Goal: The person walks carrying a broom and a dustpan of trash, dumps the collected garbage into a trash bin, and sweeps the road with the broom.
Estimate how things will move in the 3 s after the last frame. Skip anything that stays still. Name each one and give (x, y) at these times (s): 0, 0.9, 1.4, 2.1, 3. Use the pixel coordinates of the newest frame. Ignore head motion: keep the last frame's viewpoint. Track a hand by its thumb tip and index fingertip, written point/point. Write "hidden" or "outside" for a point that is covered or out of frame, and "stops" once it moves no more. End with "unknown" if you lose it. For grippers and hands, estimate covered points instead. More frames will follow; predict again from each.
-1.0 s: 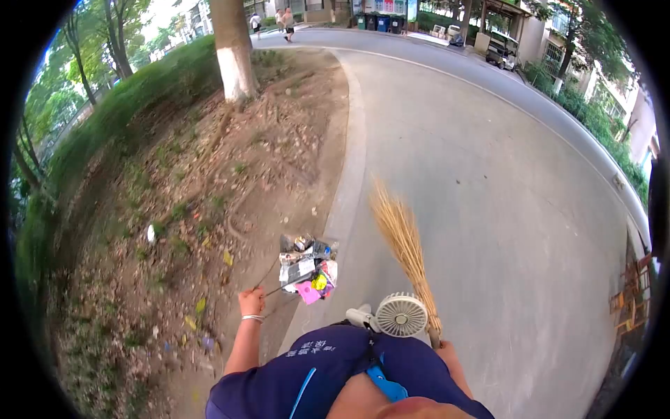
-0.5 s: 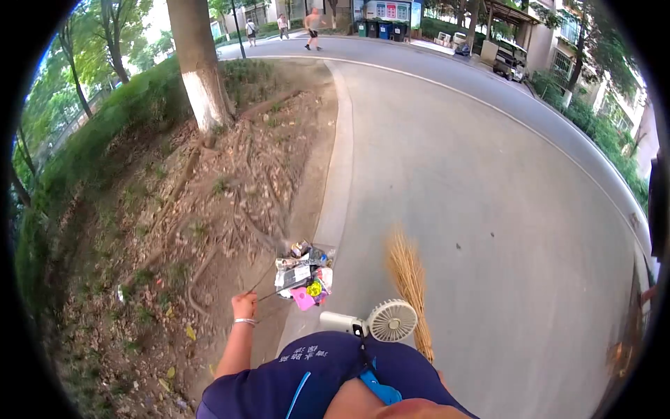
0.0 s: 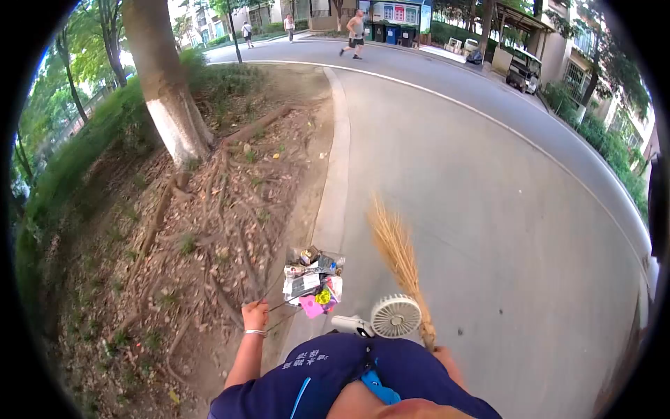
straw broom: (404, 267) (404, 105) (413, 78) (411, 57) (413, 49)
long-handled dustpan filled with trash: (313, 281) (366, 99) (378, 72) (391, 53) (397, 47)
left hand: (266, 304)/(267, 302) (348, 101)/(347, 102) (365, 70)/(364, 71) (380, 50)/(380, 51) (389, 44)/(389, 45)
right hand: (426, 353)/(432, 349) (422, 126)/(424, 127) (421, 86)/(423, 88) (417, 61)/(418, 62) (415, 53)/(416, 54)

